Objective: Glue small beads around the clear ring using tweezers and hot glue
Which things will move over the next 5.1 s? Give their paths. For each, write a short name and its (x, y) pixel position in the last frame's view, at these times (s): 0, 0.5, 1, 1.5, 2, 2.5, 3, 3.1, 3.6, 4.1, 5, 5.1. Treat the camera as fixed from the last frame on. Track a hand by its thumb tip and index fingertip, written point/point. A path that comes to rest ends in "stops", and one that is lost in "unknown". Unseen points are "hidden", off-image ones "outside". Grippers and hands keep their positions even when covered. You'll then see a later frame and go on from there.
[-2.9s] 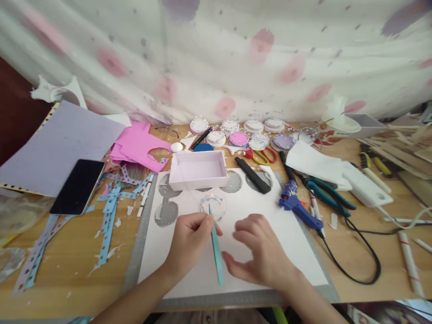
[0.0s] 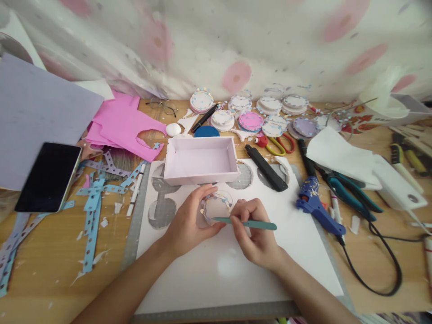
teal tweezers: (246, 222) (240, 225) (240, 228) (268, 224) (248, 240) (242, 243) (246, 240) (246, 240) (281, 196) (268, 187) (225, 185) (212, 184)
clear beaded ring: (216, 209) (216, 209) (215, 208) (215, 212) (217, 218) (217, 218) (218, 218) (218, 218) (219, 222) stops
pale pink box: (201, 160) (201, 160) (201, 160) (201, 160) (201, 160) (201, 160) (201, 160) (201, 160) (201, 160) (202, 161) (208, 168) (208, 168)
left hand: (223, 223)/(212, 187) (222, 224)/(212, 188) (220, 225)/(213, 189) (223, 229)/(213, 189) (223, 240)/(216, 195) (224, 239)/(217, 196) (223, 239)/(218, 197) (224, 240)/(218, 197) (220, 251)/(217, 198) (186, 187)/(190, 178) (193, 193)/(189, 201) (193, 193)/(189, 201)
right hand: (235, 219)/(243, 224) (230, 221)/(238, 227) (229, 225)/(237, 230) (257, 216)/(268, 224) (240, 239)/(249, 241) (235, 241)/(241, 249) (237, 239)/(245, 247) (239, 239)/(246, 247) (280, 190)/(281, 195) (260, 187)/(261, 186) (213, 184)/(218, 191) (204, 182)/(209, 188)

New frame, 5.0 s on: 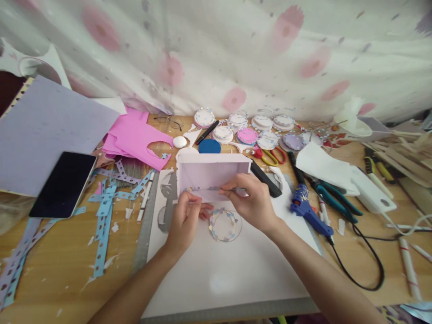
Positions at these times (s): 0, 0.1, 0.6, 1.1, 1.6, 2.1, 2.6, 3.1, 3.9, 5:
teal tweezers: (231, 189) (219, 188) (213, 184) (261, 191) (254, 204) (246, 209) (246, 211) (245, 210) (238, 241) (202, 247)
blue hot glue gun: (308, 212) (308, 212) (308, 212) (308, 212) (308, 212) (308, 212) (308, 212) (308, 212) (308, 212) (341, 207)
small blue bead: hidden hidden hidden hidden (224, 203) (215, 209) (215, 212) (215, 213) (220, 217) (204, 206)
left hand: (203, 197)/(198, 204) (203, 197)/(198, 204) (202, 196)/(199, 203) (202, 197)/(200, 197) (203, 200)/(203, 187) (212, 215)/(216, 215) (210, 212)/(212, 223) (211, 214)/(215, 223) (226, 228)/(227, 258) (205, 216)/(204, 237)
right hand: (221, 189)/(226, 194) (213, 187)/(217, 192) (208, 182)/(211, 187) (255, 191)/(264, 193) (250, 202)/(258, 204) (242, 209)/(252, 210) (241, 212)/(251, 213) (242, 209)/(251, 211) (246, 253)/(246, 276) (307, 204)/(324, 204)

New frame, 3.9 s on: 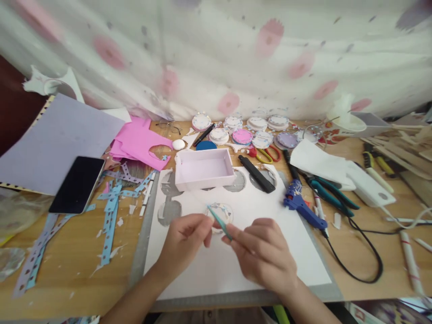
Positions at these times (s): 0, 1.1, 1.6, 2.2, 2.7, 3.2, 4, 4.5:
teal tweezers: (223, 227) (194, 235) (196, 231) (197, 234) (196, 235) (195, 236) (207, 239) (238, 231)
blue hot glue gun: (301, 206) (321, 196) (250, 200) (252, 206) (252, 207) (259, 208) (295, 200) (295, 200)
small blue bead: (208, 206) (196, 199) (204, 201) (209, 203) (209, 203) (208, 205) (200, 197) (220, 199)
left hand: (211, 214)/(214, 242) (197, 207)/(196, 227) (203, 208)/(198, 226) (204, 215)/(191, 229) (204, 215)/(190, 229) (203, 216)/(192, 233) (204, 205)/(209, 227) (228, 204)/(219, 229)
right hand: (230, 237)/(228, 255) (292, 195)/(309, 195) (244, 206)/(250, 198) (241, 206)/(250, 199) (241, 208)/(250, 200) (246, 204)/(257, 200) (285, 213)/(292, 202) (232, 222)/(231, 236)

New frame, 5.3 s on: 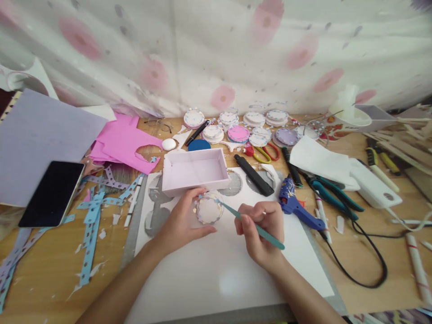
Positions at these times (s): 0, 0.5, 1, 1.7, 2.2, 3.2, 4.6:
teal tweezers: (253, 225) (247, 227) (246, 227) (239, 235) (239, 241) (242, 241) (242, 238)
small blue bead: (219, 202) (212, 219) stops
left hand: (214, 228)/(205, 191) (210, 226)/(209, 194) (207, 218)/(208, 196) (207, 217)/(208, 194) (208, 217)/(208, 193) (208, 218)/(208, 193) (205, 218)/(209, 195)
right hand: (245, 216)/(253, 219) (237, 215)/(249, 222) (237, 215)/(249, 223) (230, 224)/(241, 234) (230, 231)/(239, 246) (232, 229)/(248, 244) (232, 229)/(240, 235)

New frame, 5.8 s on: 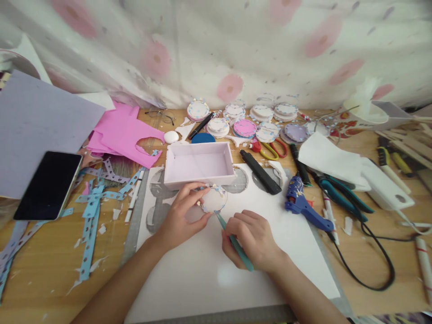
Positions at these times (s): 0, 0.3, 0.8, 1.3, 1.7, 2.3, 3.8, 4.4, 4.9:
teal tweezers: (234, 241) (240, 238) (241, 237) (238, 247) (234, 245) (238, 238) (252, 227) (252, 230) (243, 234)
left hand: (208, 212)/(214, 190) (207, 211)/(213, 190) (207, 211)/(211, 190) (208, 210)/(206, 189) (208, 210)/(204, 189) (205, 208)/(203, 189) (205, 205)/(206, 216) stops
right hand: (229, 230)/(228, 241) (231, 230)/(234, 237) (233, 229)/(236, 236) (233, 235)/(232, 249) (228, 233)/(226, 245) (230, 232)/(233, 240) (243, 218)/(250, 221) (244, 219)/(250, 221) (232, 228)/(240, 229)

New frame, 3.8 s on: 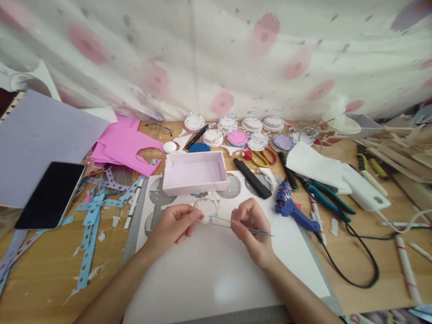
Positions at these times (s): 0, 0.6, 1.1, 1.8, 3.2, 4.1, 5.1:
teal tweezers: (243, 227) (243, 230) (235, 235) (236, 236) (231, 248) (236, 239) (237, 221)
left hand: (201, 209)/(202, 220) (204, 214)/(204, 223) (205, 219)/(203, 222) (206, 222)/(203, 224) (206, 222)/(203, 228) (207, 225)/(201, 232) (205, 222)/(209, 230)
right hand: (235, 219)/(241, 222) (236, 220)/(241, 222) (226, 230)/(233, 230) (227, 232)/(233, 233) (226, 243)/(226, 251) (231, 228)/(240, 235) (236, 206)/(246, 214)

